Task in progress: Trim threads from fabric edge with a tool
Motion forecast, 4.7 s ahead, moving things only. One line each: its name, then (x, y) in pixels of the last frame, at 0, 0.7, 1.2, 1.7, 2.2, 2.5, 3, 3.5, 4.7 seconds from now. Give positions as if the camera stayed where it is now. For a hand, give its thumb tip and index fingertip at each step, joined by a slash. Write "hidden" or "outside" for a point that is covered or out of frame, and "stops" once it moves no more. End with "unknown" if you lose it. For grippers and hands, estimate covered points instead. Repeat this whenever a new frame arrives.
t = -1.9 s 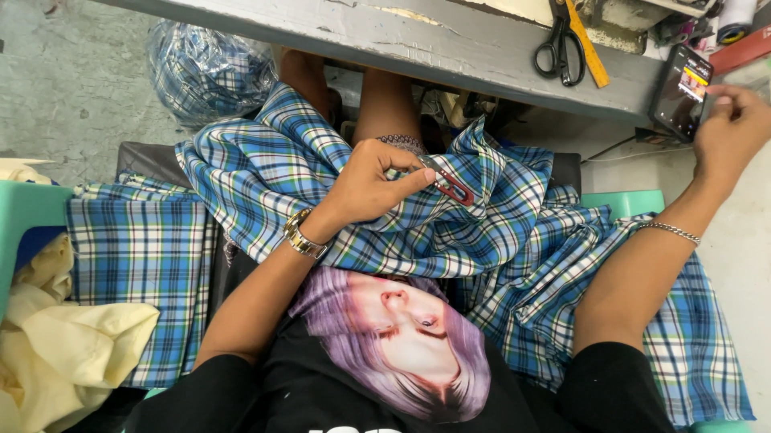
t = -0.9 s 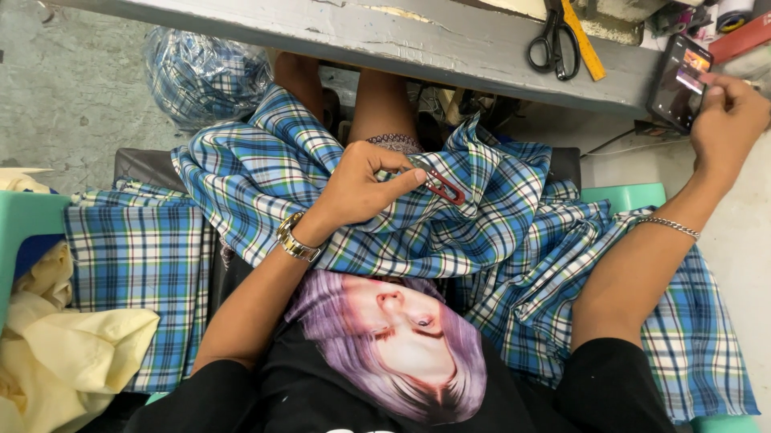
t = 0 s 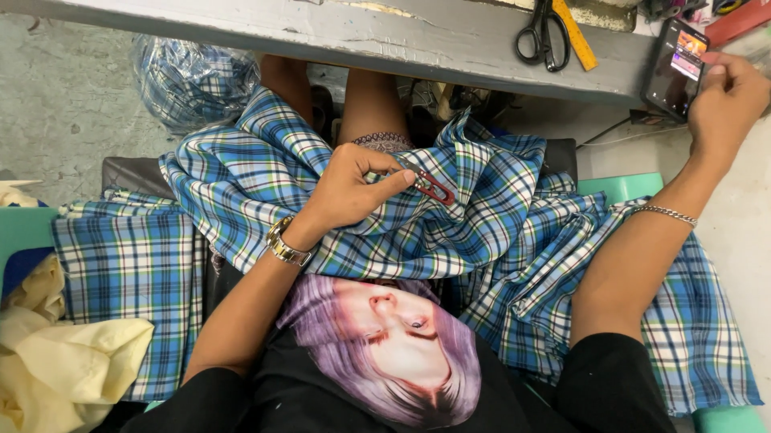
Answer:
left hand: (416, 171)/(396, 199) (414, 172)/(399, 197) (414, 172)/(396, 199) (414, 172)/(392, 200) (414, 170)/(387, 199) (413, 169)/(390, 198) (413, 171)/(380, 199) (413, 172)/(392, 200) (412, 169)/(393, 198)
right hand: (721, 72)/(702, 57) (766, 53)/(708, 48) (767, 37)/(705, 38) (765, 39)/(707, 41) (746, 59)/(717, 38) outside/(704, 52) (770, 50)/(707, 57) (724, 66)/(701, 40) (768, 47)/(705, 54)

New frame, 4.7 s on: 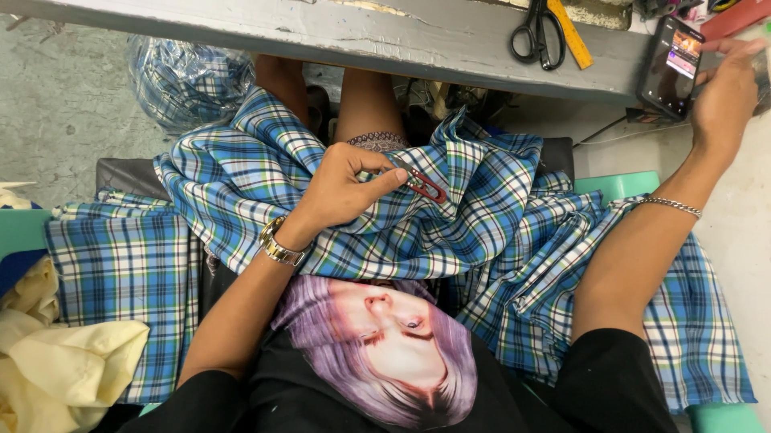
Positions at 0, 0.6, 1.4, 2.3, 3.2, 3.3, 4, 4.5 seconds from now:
red-handled thread snips: (422, 184) (428, 167) (413, 169) (491, 197) (472, 198) (470, 200) (472, 209) (462, 210)
blue plaid fabric piece: (373, 237) (382, 217) (398, 182) (379, 264) (365, 257) stops
left hand: (409, 169)/(389, 198) (416, 162)/(404, 183) (402, 136)/(384, 141) (411, 223)/(397, 221) (386, 213)/(388, 209) (387, 213)/(389, 208) (395, 217)/(395, 214) (399, 220)/(401, 216)
right hand: (765, 44)/(702, 52) (414, 180)/(412, 139) (405, 172)/(422, 179) (461, 198)/(461, 204) (444, 208)/(455, 171) (439, 207)/(453, 175) (448, 220)/(467, 184) (437, 214)/(458, 195)

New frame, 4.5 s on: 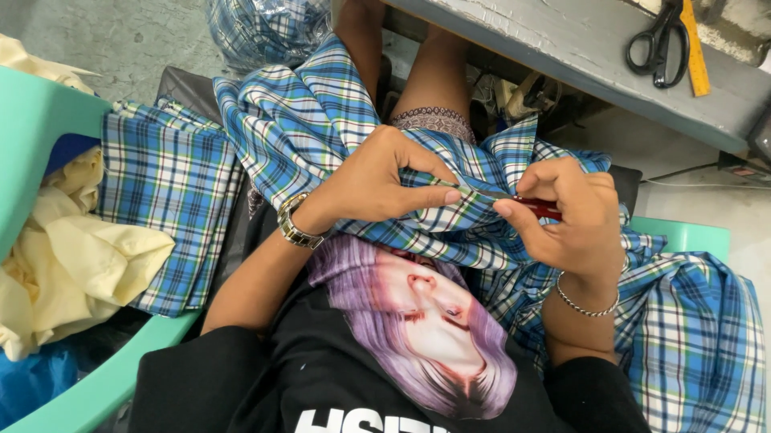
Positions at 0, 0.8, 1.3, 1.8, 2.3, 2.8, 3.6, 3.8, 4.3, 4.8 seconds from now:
red-handled thread snips: (525, 204) (517, 200) (515, 197) (507, 197) (504, 197) (499, 198) (495, 197) stops
left hand: (462, 195)/(463, 192) (460, 188)/(468, 184) (461, 186)/(467, 184) (463, 186)/(469, 184) (463, 191)/(467, 189) (464, 198)/(467, 193) (464, 201)/(463, 196) (466, 201)/(462, 199) (465, 204)/(457, 203) (463, 207)/(451, 204)
right hand: (497, 201)/(526, 187) (486, 190)/(519, 198) (484, 183)/(512, 188) (483, 183)/(504, 179) (479, 185)/(502, 176) (473, 190)/(507, 179) (467, 195)/(506, 182) (466, 192)/(503, 181) (465, 193)/(500, 180) (462, 193)/(494, 178)

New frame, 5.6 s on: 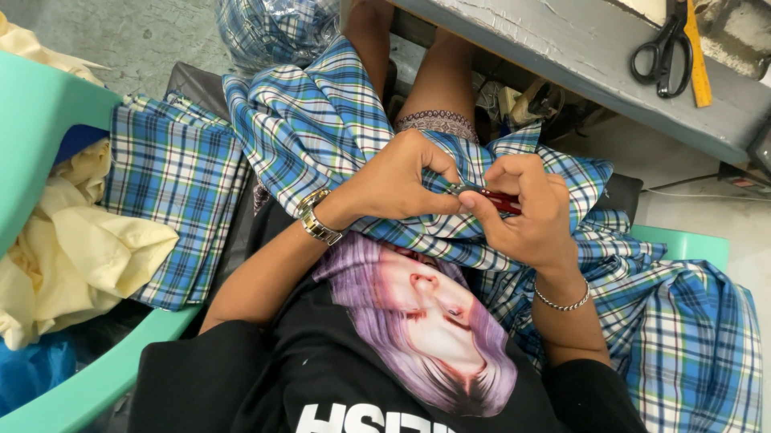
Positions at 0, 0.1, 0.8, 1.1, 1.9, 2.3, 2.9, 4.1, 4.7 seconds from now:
red-handled thread snips: (492, 198) (489, 198) (474, 189) (472, 192) (468, 191) (464, 183) (449, 156) (481, 127) (453, 69)
blue plaid fabric piece: (416, 233) (414, 234) (406, 202) (406, 205) (403, 205) (400, 203) (392, 198) (249, 185) (320, 224)
black smartphone: (761, 149) (761, 149) (761, 149) outside outside outside outside stops
left hand: (471, 203)/(455, 202) (470, 202)/(458, 200) (456, 170)/(414, 190) (456, 175)/(412, 191) (451, 170)/(408, 188) (445, 164)/(415, 187) (442, 141)/(431, 158) outside (371, 124)/(344, 147)
right hand: (463, 190)/(490, 179) (460, 190)/(486, 177) outside outside outside outside (428, 162)/(441, 143) (444, 134)/(470, 125) (414, 86)/(439, 80)

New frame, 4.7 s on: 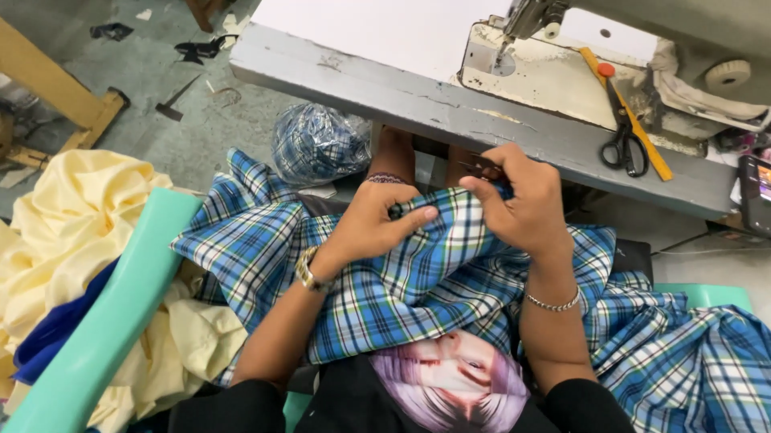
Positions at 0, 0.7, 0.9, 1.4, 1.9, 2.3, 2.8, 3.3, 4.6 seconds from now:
red-handled thread snips: (488, 172) (488, 203) (487, 224) (501, 233) (496, 240) (489, 247) (492, 237) (442, 157) (418, 214)
blue plaid fabric piece: (404, 283) (403, 290) (399, 303) (408, 312) (405, 319) (404, 322) (389, 322) (353, 313) (380, 296)
left hand: (436, 210)/(417, 227) (423, 232)/(428, 225) (427, 249)/(430, 235) (431, 271)/(453, 241) (438, 286)/(463, 250) (439, 288)/(463, 254) (435, 286)/(455, 255) (384, 238)/(406, 228) (384, 228)/(397, 218)
right hand: (465, 184)/(479, 179) (481, 216)/(465, 187) (477, 239)/(481, 206) (495, 247)/(487, 218) (483, 258)/(488, 233) (474, 260)/(487, 245) (478, 272)/(469, 227) (434, 186)/(409, 158) (405, 223)/(398, 211)

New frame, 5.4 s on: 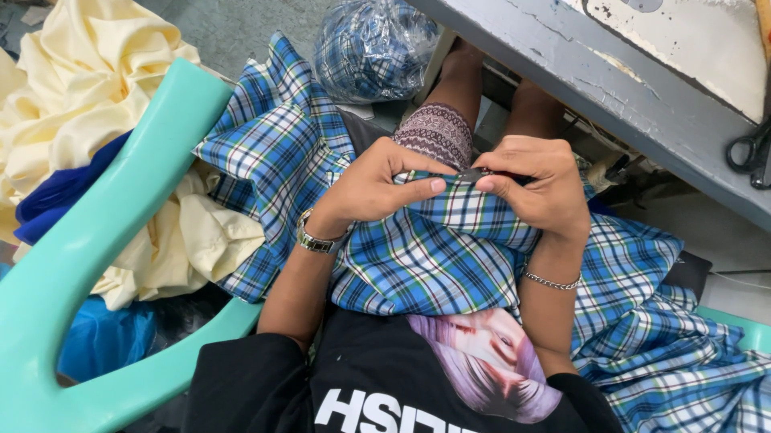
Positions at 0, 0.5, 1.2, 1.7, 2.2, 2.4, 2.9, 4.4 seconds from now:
red-handled thread snips: (488, 176) (487, 172) (490, 176) (486, 176) (488, 173) (486, 174) (487, 172) (466, 128)
blue plaid fabric piece: (422, 259) (419, 257) (421, 258) (420, 258) (421, 258) (421, 259) (420, 258) (442, 226)
left hand: (446, 179)/(463, 172) (450, 177)/(465, 171) (449, 177)/(462, 175) (451, 175)/(464, 173) (451, 174)/(463, 172) (453, 173)/(466, 170) (455, 176)/(463, 171) (450, 161)/(432, 172)
right hand: (470, 179)/(472, 168) (471, 181)/(469, 164) (475, 180)/(473, 169) (472, 181)/(469, 169) (473, 178)/(474, 166) (472, 176)/(471, 168) (469, 178)/(468, 166) (448, 133)/(450, 136)

